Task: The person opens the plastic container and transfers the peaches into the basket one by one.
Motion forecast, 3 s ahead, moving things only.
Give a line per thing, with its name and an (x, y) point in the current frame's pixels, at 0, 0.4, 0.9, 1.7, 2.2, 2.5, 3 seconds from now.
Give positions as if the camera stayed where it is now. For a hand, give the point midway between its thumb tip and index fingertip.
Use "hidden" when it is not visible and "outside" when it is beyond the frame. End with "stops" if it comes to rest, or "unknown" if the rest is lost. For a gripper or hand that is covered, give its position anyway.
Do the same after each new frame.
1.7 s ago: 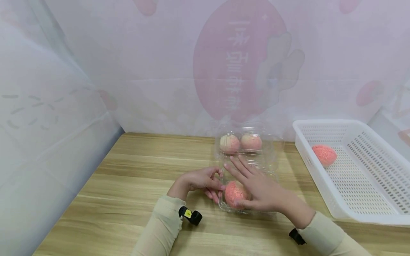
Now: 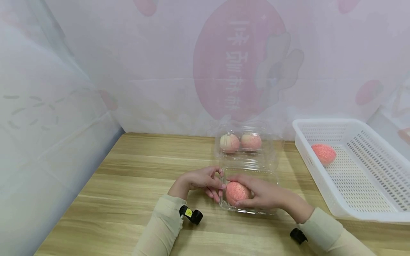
clear plastic clamshell container: (249, 186) (249, 187) (249, 187) (248, 188) (241, 177) (236, 171) (223, 164)
pink peach: (238, 193) (239, 193) (238, 193) (244, 185) (245, 181) (247, 176) (253, 166)
left hand: (220, 183) (220, 183) (219, 183) (218, 180) (213, 171) (209, 167) (194, 162)
right hand: (225, 191) (226, 192) (226, 193) (232, 185) (233, 181) (235, 176) (241, 168)

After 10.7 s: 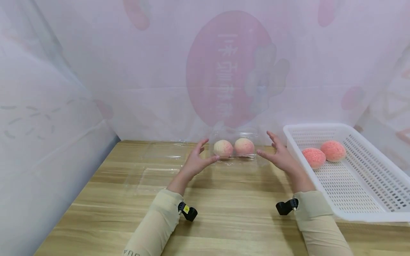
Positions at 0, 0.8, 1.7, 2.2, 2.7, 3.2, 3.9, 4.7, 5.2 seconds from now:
clear plastic clamshell container: (236, 149) (236, 149) (236, 148) (236, 145) (235, 151) (235, 162) (234, 174) (236, 182) (236, 183)
cream and pink peach: (223, 149) (223, 149) (222, 149) (222, 145) (218, 155) (217, 166) (216, 179) (218, 184) (219, 186)
cream and pink peach: (244, 148) (244, 147) (244, 147) (245, 143) (246, 147) (245, 156) (244, 170) (245, 178) (245, 177)

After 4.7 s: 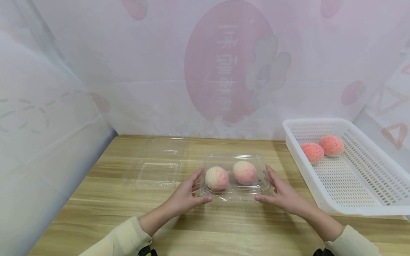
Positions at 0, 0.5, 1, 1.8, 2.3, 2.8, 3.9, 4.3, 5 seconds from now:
left hand: (203, 181) (201, 180) (194, 174) (198, 179) (198, 186) (198, 186) (199, 183) stops
right hand: (255, 179) (255, 178) (226, 176) (207, 185) (206, 186) (207, 188) (233, 181) (249, 182) (255, 181)

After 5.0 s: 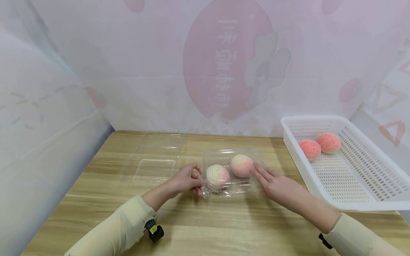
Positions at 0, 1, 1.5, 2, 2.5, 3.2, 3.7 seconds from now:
right hand: (253, 177) (257, 177) (251, 177) (253, 168) (254, 158) (256, 137) (255, 129)

